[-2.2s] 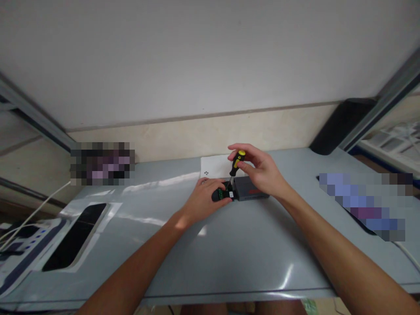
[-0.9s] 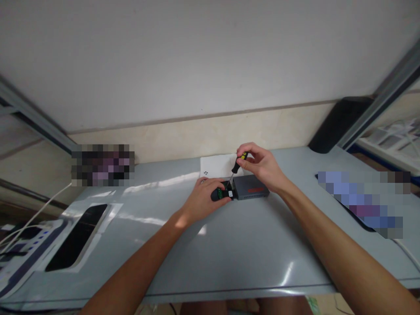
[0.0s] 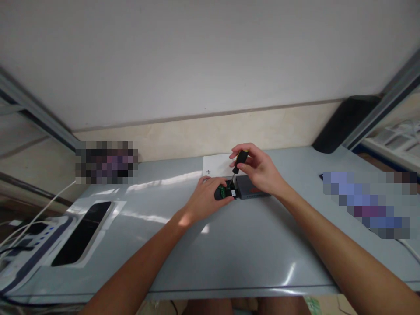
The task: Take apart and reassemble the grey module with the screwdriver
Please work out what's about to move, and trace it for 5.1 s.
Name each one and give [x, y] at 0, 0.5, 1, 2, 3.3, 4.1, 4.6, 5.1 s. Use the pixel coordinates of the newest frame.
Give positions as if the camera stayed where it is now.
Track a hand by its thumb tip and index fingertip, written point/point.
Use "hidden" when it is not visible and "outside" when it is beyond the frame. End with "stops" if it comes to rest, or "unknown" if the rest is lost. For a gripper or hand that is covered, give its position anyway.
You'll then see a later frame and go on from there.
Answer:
black and yellow screwdriver: [239, 163] [239, 164] [240, 162] [243, 160] [244, 162] [230, 166] stops
left hand: [232, 198]/[227, 188] [232, 198]/[228, 186] [232, 199]/[228, 186] [225, 188]/[225, 187] [216, 167]/[216, 170] [206, 183]/[212, 184] stops
right hand: [234, 165]/[235, 155] [238, 158]/[239, 156] [234, 166]/[236, 156] [236, 162]/[241, 150] [240, 163]/[241, 156] [225, 169]/[225, 158] stops

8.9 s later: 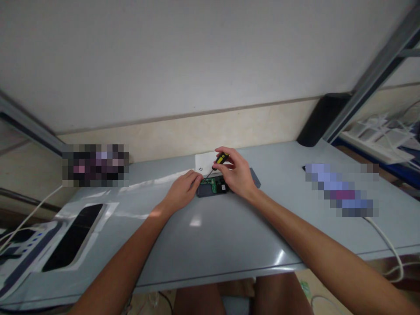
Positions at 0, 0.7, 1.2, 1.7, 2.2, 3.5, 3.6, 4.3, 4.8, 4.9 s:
right hand: [215, 165]/[214, 152] [215, 165]/[213, 153] [215, 166]/[212, 153] [213, 168]/[209, 155] stops

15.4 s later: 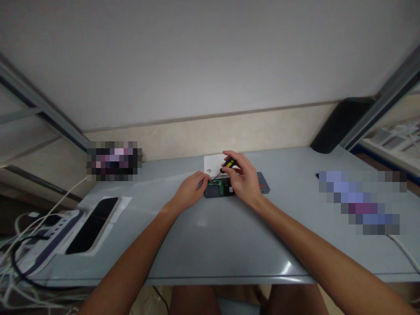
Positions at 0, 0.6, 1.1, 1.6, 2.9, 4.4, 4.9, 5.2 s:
black and yellow screwdriver: [228, 164] [230, 162] [242, 154] [268, 143] [285, 139] [267, 152] [271, 155] [275, 153]
green circuit board: [224, 186] [224, 186] [224, 186] [224, 186] [241, 202] [242, 216] [239, 211] [238, 212]
left hand: [208, 179]/[212, 182] [210, 180]/[212, 179] [210, 178]/[211, 180] [225, 167]/[224, 169] [249, 218]/[249, 191] [231, 205]/[234, 198] [232, 202]/[236, 196] [212, 183]/[215, 185]
right hand: [226, 168]/[221, 154] [227, 166]/[225, 150] [238, 155]/[240, 140] [262, 143]/[274, 129] [281, 133]/[291, 125] [265, 144]/[272, 143] [270, 145]/[279, 142] [275, 142]/[283, 141]

